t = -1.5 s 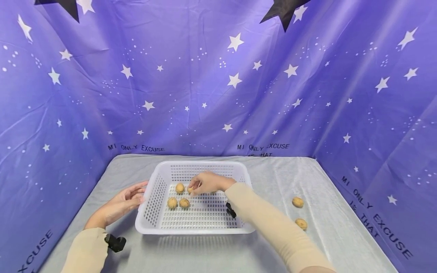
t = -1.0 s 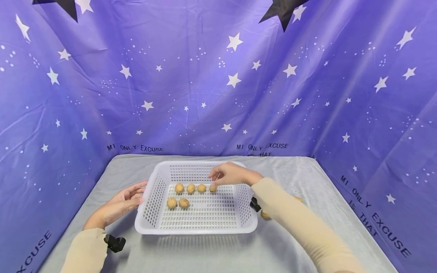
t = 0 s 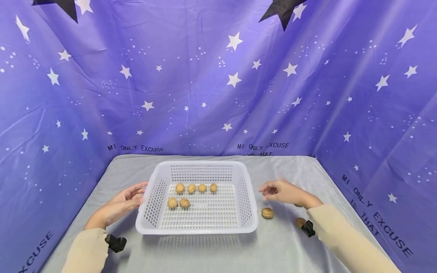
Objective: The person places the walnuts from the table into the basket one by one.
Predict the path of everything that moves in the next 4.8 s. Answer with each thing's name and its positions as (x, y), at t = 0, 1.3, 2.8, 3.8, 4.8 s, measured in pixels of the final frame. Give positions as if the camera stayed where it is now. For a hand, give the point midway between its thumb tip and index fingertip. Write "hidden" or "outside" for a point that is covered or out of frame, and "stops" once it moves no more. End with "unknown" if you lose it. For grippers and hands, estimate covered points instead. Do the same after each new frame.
light brown walnut: (268, 213) (270, 203) (205, 196) (195, 203) (194, 205)
right hand: (265, 197) (272, 203) (205, 196) (196, 201) (244, 176)

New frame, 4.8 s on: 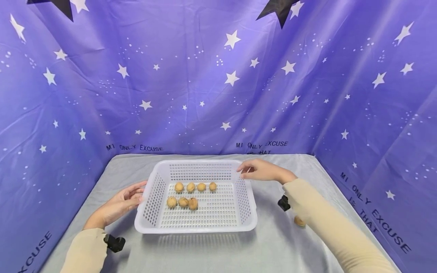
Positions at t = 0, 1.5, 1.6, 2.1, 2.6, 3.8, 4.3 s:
light brown walnut: hidden (295, 197) (293, 196) (280, 182) (257, 173) (205, 200) (203, 203)
right hand: (243, 175) (297, 197) (295, 194) (281, 181) (258, 172) (205, 201) (204, 202)

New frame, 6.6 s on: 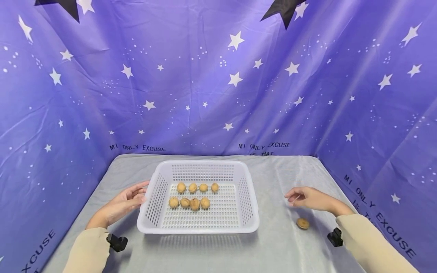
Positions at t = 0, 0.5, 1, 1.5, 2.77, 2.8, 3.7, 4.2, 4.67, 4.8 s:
light brown walnut: (302, 224) (303, 224) (299, 217) (282, 188) (220, 192) (219, 193) (215, 202) stops
right hand: (292, 203) (306, 224) (301, 216) (285, 189) (221, 193) (220, 194) (218, 202) (218, 194) (228, 186) (233, 183)

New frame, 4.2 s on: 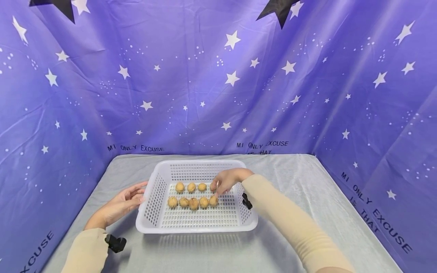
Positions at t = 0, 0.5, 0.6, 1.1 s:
right hand: (217, 194) (226, 185) (231, 182) (255, 176)

